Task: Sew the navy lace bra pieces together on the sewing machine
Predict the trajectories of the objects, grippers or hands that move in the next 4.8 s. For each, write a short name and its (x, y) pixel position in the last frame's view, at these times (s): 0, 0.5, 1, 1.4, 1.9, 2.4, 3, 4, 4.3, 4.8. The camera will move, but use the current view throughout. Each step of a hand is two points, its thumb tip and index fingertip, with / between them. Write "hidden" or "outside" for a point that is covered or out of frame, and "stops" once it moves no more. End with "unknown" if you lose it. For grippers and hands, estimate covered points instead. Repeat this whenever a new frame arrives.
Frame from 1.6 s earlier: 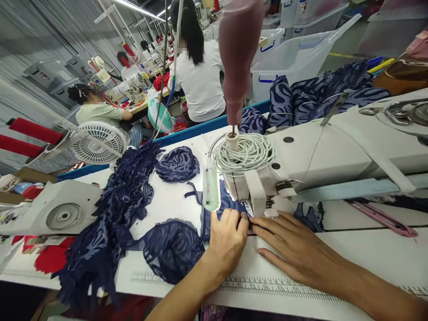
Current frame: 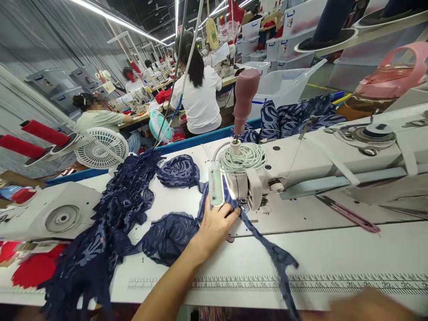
navy lace bra piece: (199, 225) (202, 224) (205, 224) (206, 227) (210, 224) (211, 224) (209, 227) (211, 222) (209, 221) (214, 232)
left hand: (227, 215)/(239, 209) (235, 216)/(243, 217) (234, 215)/(241, 213) (228, 230)/(232, 235) (239, 222)/(241, 221) (243, 221)/(245, 219) (237, 225)/(248, 217) (236, 219)/(243, 215) (237, 217)/(242, 215) (234, 226)/(239, 223)

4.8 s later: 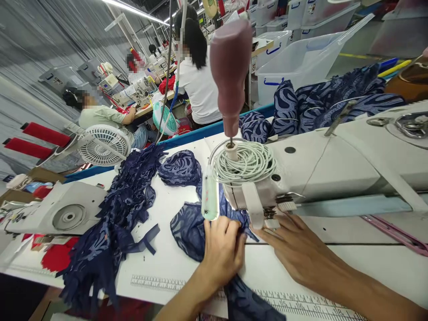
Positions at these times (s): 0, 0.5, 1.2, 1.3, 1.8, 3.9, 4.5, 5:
navy lace bra piece: (213, 239) (212, 235) (212, 230) (216, 236) (211, 237) (213, 233) (194, 205) (194, 207)
left hand: (236, 234)/(241, 230) (235, 228)/(245, 222) (237, 221)/(244, 220) (239, 225)/(244, 222) (234, 224)/(244, 221) (232, 228)/(234, 229) (234, 219)/(238, 211) (228, 219)/(239, 216)
right hand: (277, 240)/(249, 228) (269, 251)/(248, 240) (268, 241)/(256, 246) (269, 241)/(258, 245) (262, 236)/(249, 230) (255, 217)/(239, 211) unknown

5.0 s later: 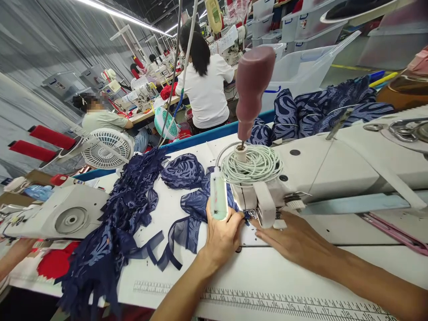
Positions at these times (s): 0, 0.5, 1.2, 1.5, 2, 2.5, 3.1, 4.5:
left hand: (233, 221)/(244, 218) (237, 223)/(250, 220) (238, 220)/(248, 218) (241, 218)/(246, 219) (242, 216)/(244, 219) (244, 220)/(249, 220) stops
right hand: (262, 227)/(251, 220) (264, 230)/(249, 227) (268, 230)/(246, 222) (264, 229)/(249, 222) (263, 234)/(252, 233) (262, 228)/(252, 228) (264, 232)/(253, 229) (268, 229)/(254, 232)

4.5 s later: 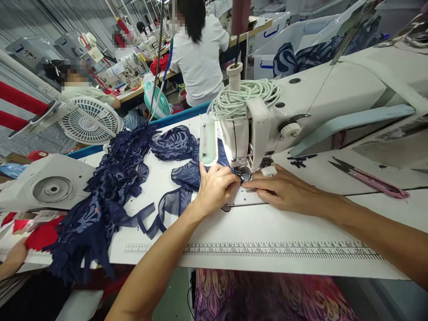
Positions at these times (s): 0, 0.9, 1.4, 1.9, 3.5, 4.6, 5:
left hand: (237, 181)/(239, 183) (231, 189)/(243, 181) (232, 187)/(243, 181) (231, 185)/(243, 181) (232, 184)/(244, 177) (228, 189)/(243, 180) (228, 188)/(245, 178)

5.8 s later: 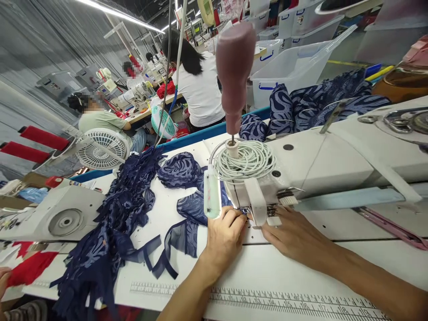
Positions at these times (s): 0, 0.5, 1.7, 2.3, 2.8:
navy lace bra piece: (197, 212) (190, 221) (189, 264) (194, 260) (198, 259)
left hand: (242, 219)/(248, 217) (200, 227)/(201, 235) (204, 262)/(210, 254) (204, 254)/(211, 249) (212, 262)/(215, 257)
right hand: (268, 222)/(274, 239) (265, 242)/(243, 239) (213, 258)/(217, 261) (212, 252)/(224, 263) (217, 254)/(228, 266)

